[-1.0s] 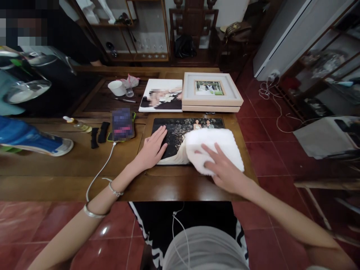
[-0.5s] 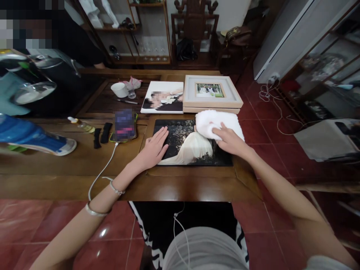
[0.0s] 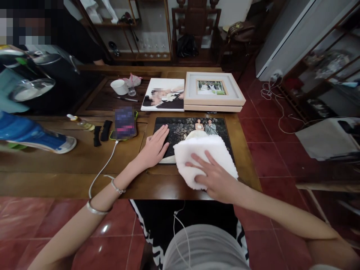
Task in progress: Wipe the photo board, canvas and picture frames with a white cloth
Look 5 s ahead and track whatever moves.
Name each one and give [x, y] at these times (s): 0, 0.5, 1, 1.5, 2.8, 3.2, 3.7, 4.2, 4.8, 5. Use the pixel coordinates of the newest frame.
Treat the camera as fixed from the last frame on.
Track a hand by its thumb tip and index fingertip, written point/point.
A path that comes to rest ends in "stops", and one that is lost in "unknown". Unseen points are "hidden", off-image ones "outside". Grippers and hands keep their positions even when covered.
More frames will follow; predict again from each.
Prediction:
white fluffy cloth: [204, 160] [199, 125] [196, 139] [193, 144] [202, 146] [180, 120] [213, 118] [223, 164] [221, 123] [224, 148]
right hand: [210, 185]/[194, 186] [196, 140]/[184, 135] [197, 156]/[184, 153] [189, 164]/[176, 162] [211, 164]/[198, 166] [181, 130]/[175, 130] [214, 129]/[210, 129] [232, 189]/[218, 191] [222, 139]/[212, 138] [227, 168]/[214, 168]

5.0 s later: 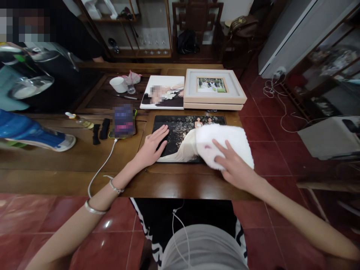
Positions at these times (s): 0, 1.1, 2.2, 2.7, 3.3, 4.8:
white fluffy cloth: [224, 147] [217, 161] [200, 119] [195, 163] [194, 128] [225, 135]
left hand: [167, 141]/[172, 130] [167, 142]/[172, 131] [167, 141]/[172, 130] [166, 141]/[172, 130] [161, 137]/[166, 124] [153, 132]/[151, 123]
right hand: [227, 167]/[213, 167] [221, 186]/[207, 187] [197, 132]/[186, 128] [194, 188]/[180, 187] [191, 144]/[178, 140] [224, 155]/[217, 154]

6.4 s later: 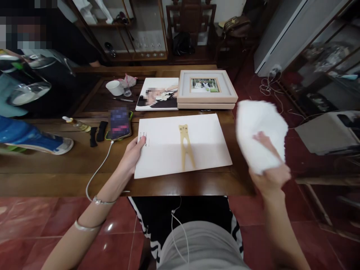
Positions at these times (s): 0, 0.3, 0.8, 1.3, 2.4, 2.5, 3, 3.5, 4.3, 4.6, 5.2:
white fluffy cloth: [261, 137] [226, 145] [226, 146] [226, 146] [213, 136] [215, 147] [210, 122] [216, 155] [214, 151] [211, 129] [214, 153]
left hand: [147, 136]/[149, 137] [149, 131]/[151, 134] [160, 143]/[146, 132] [164, 147]/[160, 132] [163, 139]/[161, 126] stops
right hand: [245, 156]/[259, 163] [227, 159]/[220, 168] [225, 161]/[217, 169] [226, 162]/[218, 168] [214, 154]/[201, 155] [218, 165]/[206, 169] [212, 137]/[199, 135] [222, 176]/[208, 178] [216, 171]/[205, 171] [210, 145]/[200, 140] [215, 174]/[202, 171]

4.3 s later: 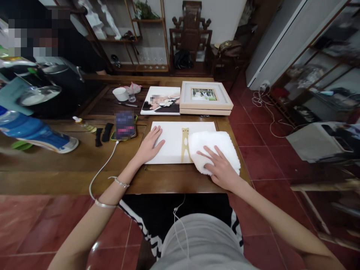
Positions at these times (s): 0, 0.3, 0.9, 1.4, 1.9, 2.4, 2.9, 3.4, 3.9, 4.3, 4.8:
white fluffy cloth: [213, 151] [210, 132] [213, 153] [207, 126] [215, 152] [211, 135] [210, 132] [204, 153] [194, 136] [188, 145] [182, 160]
right hand: [215, 170]/[205, 171] [209, 147]/[199, 142] [215, 173]/[202, 171] [206, 139]/[196, 135] [218, 172]/[205, 170] [210, 150]/[199, 146] [210, 146]/[200, 142] [203, 173]/[190, 171] [188, 151]/[177, 147] [185, 159]/[172, 157] [170, 179]/[162, 176]

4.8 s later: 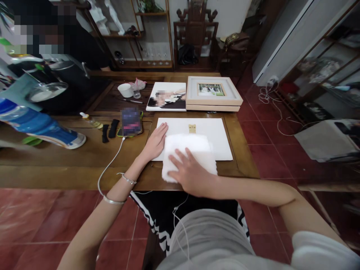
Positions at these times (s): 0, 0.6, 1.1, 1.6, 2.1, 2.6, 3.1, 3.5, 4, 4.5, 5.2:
white fluffy cloth: [189, 157] [184, 130] [199, 143] [170, 117] [219, 122] [223, 140] [221, 138] [224, 150] [218, 129] [220, 137] [226, 157]
left hand: [167, 135]/[170, 126] [161, 130]/[164, 119] [170, 136]/[172, 128] [168, 136]/[172, 135] [169, 136]/[172, 128] stops
right hand: [178, 176]/[169, 174] [176, 144]/[167, 140] [190, 157]/[180, 152] [164, 125]/[156, 125] [216, 136]/[206, 132] [225, 159]/[212, 157] [221, 156]/[208, 154] [230, 170]/[217, 169] [216, 145]/[206, 141] [223, 154]/[211, 154] [230, 177]/[214, 174]

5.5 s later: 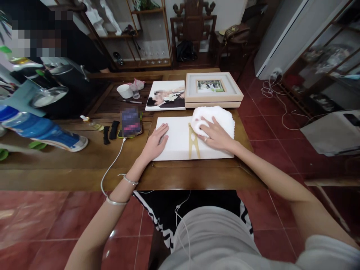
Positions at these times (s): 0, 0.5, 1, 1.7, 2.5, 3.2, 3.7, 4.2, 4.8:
white fluffy cloth: [213, 123] [196, 146] [194, 127] [196, 119] [192, 124] [193, 121] [187, 116] [222, 146] [219, 112]
right hand: [201, 135]/[197, 132] [188, 167]/[179, 164] [184, 145]/[176, 140] [185, 131]/[181, 128] [182, 139]/[174, 135] [178, 129]/[178, 130] [174, 120]/[175, 123] [213, 164]/[215, 168] [221, 126]/[207, 124]

